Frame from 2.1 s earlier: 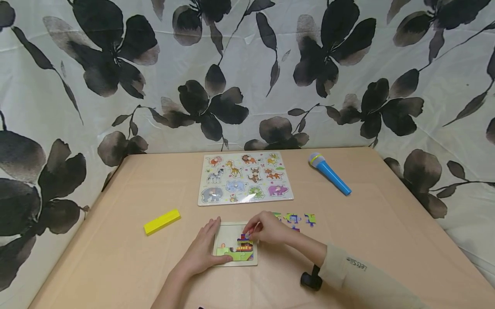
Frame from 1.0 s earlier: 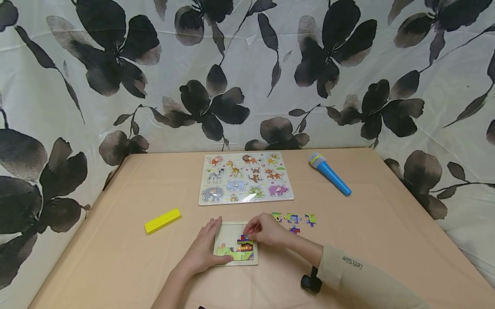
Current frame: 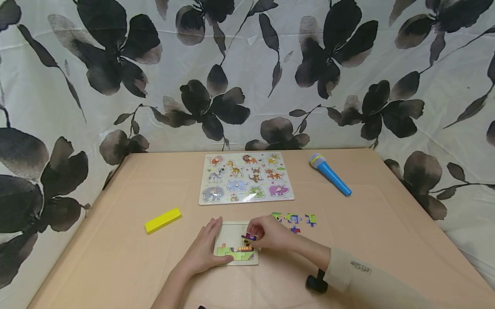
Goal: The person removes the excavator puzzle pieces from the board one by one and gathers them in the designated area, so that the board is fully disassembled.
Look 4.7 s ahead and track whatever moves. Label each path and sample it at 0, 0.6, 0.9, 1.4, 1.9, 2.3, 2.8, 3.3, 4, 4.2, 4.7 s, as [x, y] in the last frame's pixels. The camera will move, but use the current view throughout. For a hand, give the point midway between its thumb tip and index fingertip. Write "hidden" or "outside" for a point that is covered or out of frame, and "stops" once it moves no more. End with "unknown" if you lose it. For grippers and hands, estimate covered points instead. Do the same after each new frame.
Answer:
purple and red jigsaw piece: [248, 238] [294, 229] [309, 233] [312, 234] stops
right hand: [249, 243] [295, 230] [312, 233] [316, 233] [299, 229] [269, 234] [242, 241] [230, 247] stops

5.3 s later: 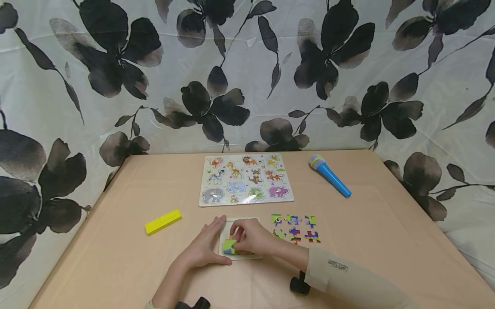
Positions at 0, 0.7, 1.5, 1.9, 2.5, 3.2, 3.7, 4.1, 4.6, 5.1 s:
green jigsaw piece with blue corner: [229, 246] [263, 251] [281, 255] stops
right hand: [231, 245] [263, 248] [282, 253] [278, 248] [259, 248] [239, 252] [239, 253] [238, 252] [238, 253] [239, 245]

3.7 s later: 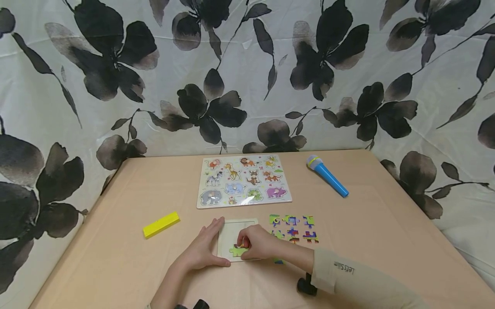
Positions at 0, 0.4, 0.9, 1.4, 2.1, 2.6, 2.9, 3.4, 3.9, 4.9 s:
lime green jigsaw piece: [237, 251] [238, 251] [238, 251] [238, 251] [248, 248] [260, 245] [281, 249] [297, 257] stops
green and orange jigsaw piece: [250, 254] [250, 254] [250, 254] [250, 254] [250, 254] [250, 254] [250, 254] [250, 254] [250, 254] [246, 267]
right hand: [237, 255] [236, 254] [237, 255] [237, 247] [249, 242] [262, 240] [282, 244] [297, 252] [289, 252] [244, 266]

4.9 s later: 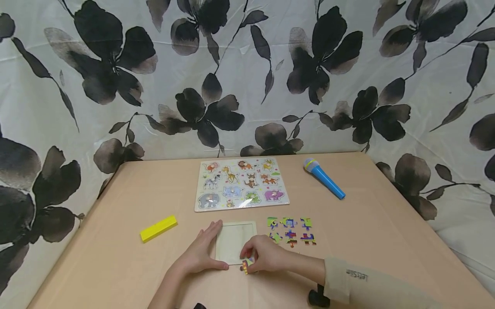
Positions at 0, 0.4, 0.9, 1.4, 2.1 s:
green and orange jigsaw piece: [246, 267] [247, 266] [263, 259] [292, 256] [318, 256]
right hand: [242, 269] [244, 267] [260, 256] [289, 252] [316, 254]

